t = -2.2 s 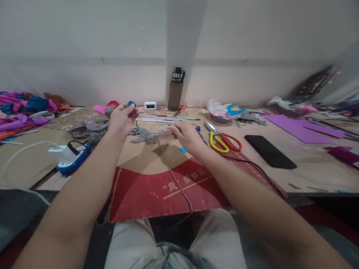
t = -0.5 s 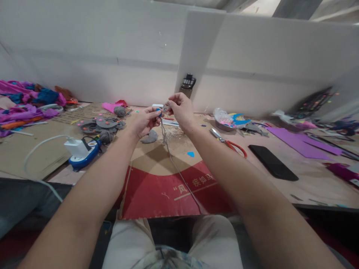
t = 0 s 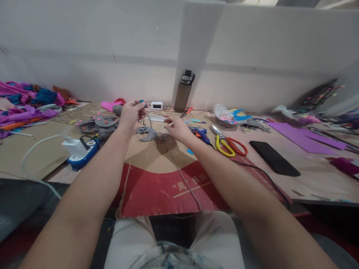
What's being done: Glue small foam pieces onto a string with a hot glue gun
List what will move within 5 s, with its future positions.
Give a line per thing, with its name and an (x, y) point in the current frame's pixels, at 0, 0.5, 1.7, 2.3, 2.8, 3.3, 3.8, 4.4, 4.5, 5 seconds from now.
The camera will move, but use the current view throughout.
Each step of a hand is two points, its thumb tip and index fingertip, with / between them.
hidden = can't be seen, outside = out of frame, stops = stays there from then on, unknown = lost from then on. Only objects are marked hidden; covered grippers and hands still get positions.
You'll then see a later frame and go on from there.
small blue foam piece: (141, 102) hidden (154, 97) (141, 102) (170, 113) (174, 116) (173, 118) (176, 117) (175, 117) (169, 115)
gray string: (169, 153) (169, 154) (175, 153) (174, 160) (170, 162) stops
left hand: (145, 104)/(144, 105) (142, 113)/(142, 113) (157, 98)/(158, 99) (143, 100)/(143, 102) (174, 115)/(174, 112) (177, 117)/(173, 117) (175, 118)/(172, 121) (179, 120)/(177, 122) (178, 120)/(176, 122) (171, 119)/(169, 120)
right hand: (165, 126)/(164, 122) (170, 135)/(167, 135) (178, 119)/(178, 108) (171, 147)/(169, 156) (180, 114)/(173, 115) (187, 112)/(182, 112) (178, 121)/(176, 123) (179, 121)/(180, 122) (178, 122)/(178, 123) (200, 132)/(204, 134)

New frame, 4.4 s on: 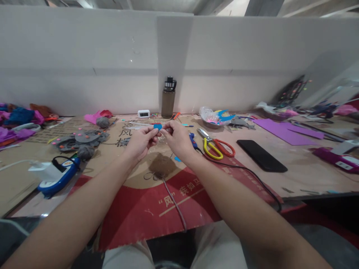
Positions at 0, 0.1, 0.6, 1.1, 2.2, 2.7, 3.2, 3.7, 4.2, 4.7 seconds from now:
small blue foam piece: (158, 127) (157, 127) (152, 125) (149, 126) (147, 127) (146, 127) (147, 126) (148, 126) (148, 126) (151, 126)
blue hot glue gun: (192, 137) (192, 137) (184, 136) (184, 133) (171, 123) (169, 125) (169, 125) (170, 124) (171, 124) hidden
left hand: (161, 129)/(159, 132) (161, 130)/(159, 132) (154, 129)/(152, 130) (151, 129)/(150, 131) (150, 128)/(148, 132) (150, 128)/(148, 132) (150, 127)/(148, 131) (150, 128)/(149, 130) (150, 128)/(149, 130) (155, 128)/(152, 130)
right hand: (162, 130)/(163, 132) (161, 132)/(162, 132) (187, 138)/(192, 140) (186, 139)/(186, 136) (169, 136)/(168, 133) (168, 137)/(167, 131) stops

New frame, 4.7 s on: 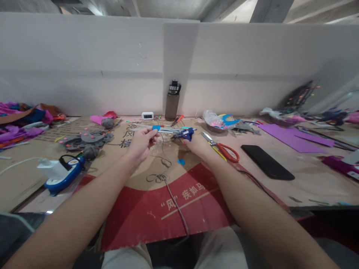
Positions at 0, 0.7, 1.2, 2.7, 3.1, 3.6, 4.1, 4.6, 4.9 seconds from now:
small blue foam piece: (156, 128) (163, 132) (163, 133) (168, 137) stops
left hand: (159, 130)/(157, 132) (168, 134)/(165, 136) (166, 135)/(165, 136) (172, 140)/(171, 139) (173, 141)/(172, 141) stops

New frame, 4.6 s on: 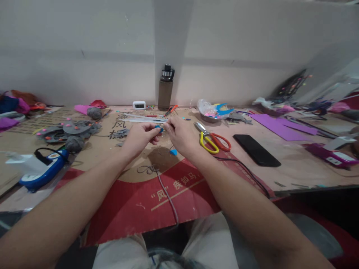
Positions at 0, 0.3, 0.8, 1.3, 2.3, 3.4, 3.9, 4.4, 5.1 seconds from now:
small blue foam piece: (159, 128) (159, 129) (160, 129) (158, 128) (161, 129) (160, 131) (152, 127) (130, 110) (145, 122)
left hand: (163, 129)/(162, 132) (163, 129)/(162, 133) (163, 129)/(162, 133) (160, 128)/(160, 132) (162, 130)/(164, 131) (162, 131)/(161, 131) (154, 126)/(153, 127) (130, 108)/(130, 108) (147, 120)/(146, 121)
right hand: (166, 123)/(168, 130) (165, 123)/(170, 131) (165, 123)/(171, 131) (163, 123)/(167, 132) (164, 126)/(167, 129) (162, 128)/(163, 130) (161, 128)/(159, 129) (165, 129)/(161, 131) (159, 135)/(158, 133)

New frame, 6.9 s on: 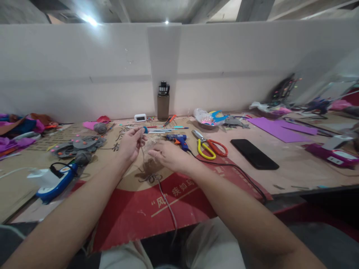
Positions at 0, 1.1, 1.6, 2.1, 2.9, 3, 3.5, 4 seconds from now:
blue hot glue gun: (179, 140) (168, 119) (164, 123) (160, 127) stops
right hand: (149, 151)/(155, 157) (168, 136)/(169, 125) unknown

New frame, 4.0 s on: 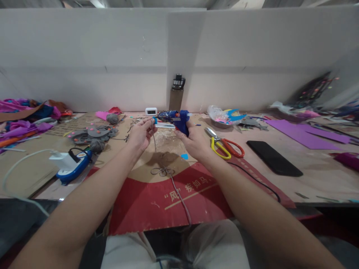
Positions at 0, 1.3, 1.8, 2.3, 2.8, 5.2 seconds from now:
small blue foam piece: (155, 120) (154, 119) (156, 120) (155, 120) (154, 119) (162, 125)
blue hot glue gun: (179, 118) (179, 118) (179, 118) (179, 118) (182, 122) (183, 136)
left hand: (154, 120)/(152, 119) (153, 119)/(151, 118) (155, 119)/(153, 119) (154, 119)/(152, 119) (155, 119)/(153, 118) (162, 124)/(162, 124)
right hand: (177, 130)/(176, 118) (177, 130)/(176, 117) (176, 130)/(176, 119) (176, 130)/(176, 118) (181, 130)/(181, 128) unknown

